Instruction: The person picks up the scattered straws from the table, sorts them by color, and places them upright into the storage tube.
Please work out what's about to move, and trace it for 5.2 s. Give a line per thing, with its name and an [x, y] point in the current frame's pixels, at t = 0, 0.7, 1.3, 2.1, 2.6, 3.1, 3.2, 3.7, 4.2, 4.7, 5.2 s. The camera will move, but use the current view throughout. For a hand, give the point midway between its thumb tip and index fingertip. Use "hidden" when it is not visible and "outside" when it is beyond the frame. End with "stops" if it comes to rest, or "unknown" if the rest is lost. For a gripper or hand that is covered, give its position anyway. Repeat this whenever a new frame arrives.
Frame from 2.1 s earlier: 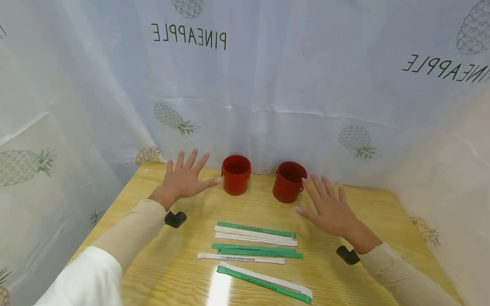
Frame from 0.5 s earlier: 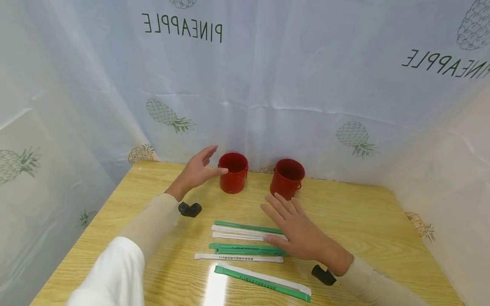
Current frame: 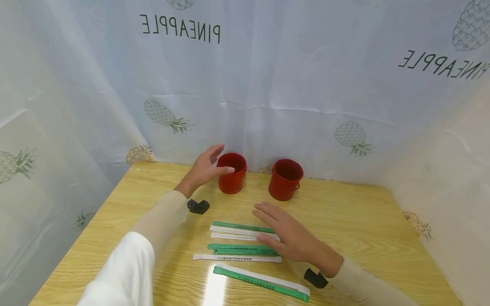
white paper-wrapped straw: [250, 238] [250, 238] [250, 238] [250, 238] [250, 239] [250, 243] [251, 244] [251, 243] [258, 212] [260, 173] [257, 161]
right hand: [253, 227] [262, 228] [274, 235] [270, 242] [269, 244] [270, 245] [270, 245] [274, 247] [275, 230] [267, 199] [257, 182]

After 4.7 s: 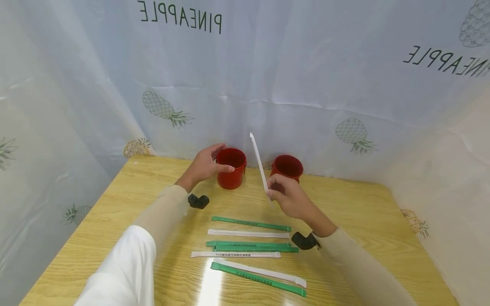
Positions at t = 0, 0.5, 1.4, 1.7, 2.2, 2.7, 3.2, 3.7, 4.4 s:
white paper-wrapped straw: [260, 168] [257, 156] [250, 124] [247, 127] [239, 129] [231, 147] stops
right hand: [267, 195] [257, 178] [243, 146] [240, 146] [233, 149] [231, 153] [247, 169] [263, 223] [268, 235]

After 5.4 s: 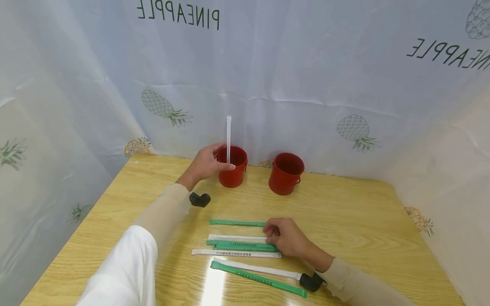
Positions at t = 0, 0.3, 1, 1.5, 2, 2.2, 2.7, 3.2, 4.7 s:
white paper-wrapped straw: [249, 239] [248, 236] [249, 226] [252, 208] [257, 185] [259, 177] [257, 163] [253, 146] [238, 128]
right hand: [266, 240] [265, 242] [265, 236] [265, 224] [263, 205] [261, 198] [258, 184] [252, 169] [235, 146]

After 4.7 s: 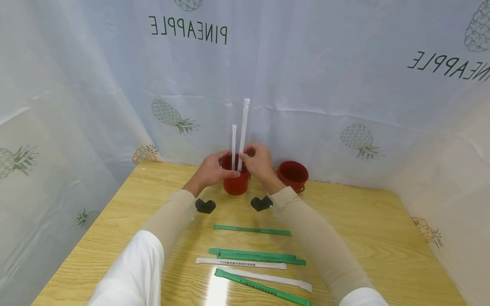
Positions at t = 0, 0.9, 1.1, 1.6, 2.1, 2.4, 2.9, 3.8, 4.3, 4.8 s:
white paper-wrapped straw: [243, 136] [240, 152] stops
white paper-wrapped straw with printed text: [241, 263] [241, 263] [241, 263] [241, 263] [241, 264] [242, 262] [243, 267] [254, 214] [259, 181] [259, 153]
right hand: [241, 154] [254, 189] [258, 219] [261, 261] [257, 270] [257, 271] [257, 271] [264, 232] [262, 203] [255, 172]

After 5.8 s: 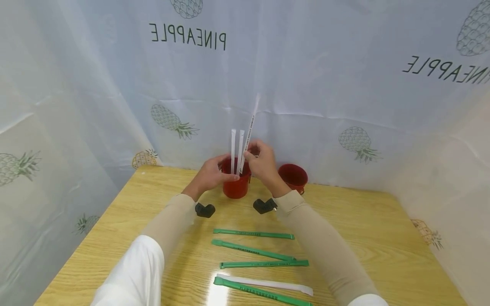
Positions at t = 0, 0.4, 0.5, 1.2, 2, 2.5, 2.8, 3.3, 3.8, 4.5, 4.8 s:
white paper-wrapped straw with printed text: [250, 136] [248, 143] [248, 144] [252, 156] stops
white paper-wrapped straw: [266, 283] [266, 283] [266, 283] [266, 283] [266, 283] [266, 283] [263, 284] [264, 287] [268, 275] [273, 221] [277, 200]
right hand: [245, 151] [244, 156] [244, 157] [255, 165] [268, 246] [271, 280] [272, 294] [277, 299] [278, 285] [272, 238] [272, 216]

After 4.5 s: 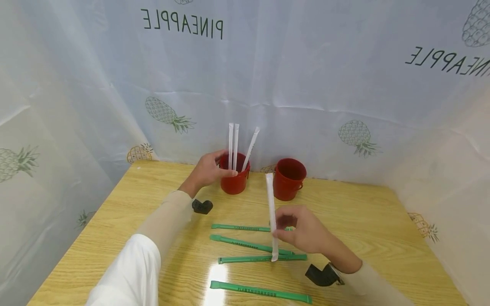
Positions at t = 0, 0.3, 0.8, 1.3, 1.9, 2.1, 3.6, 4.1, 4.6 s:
white paper-wrapped straw: [273, 217] [276, 195] [269, 166] [266, 133] [253, 144] [250, 157] [254, 157] stops
left hand: [233, 162] [233, 162] [233, 162] [233, 161] [234, 162] [233, 161] [233, 160] [234, 160] [258, 170]
right hand: [271, 234] [271, 212] [263, 180] [256, 145] [245, 153] [246, 159] [274, 230] [278, 238] [281, 239]

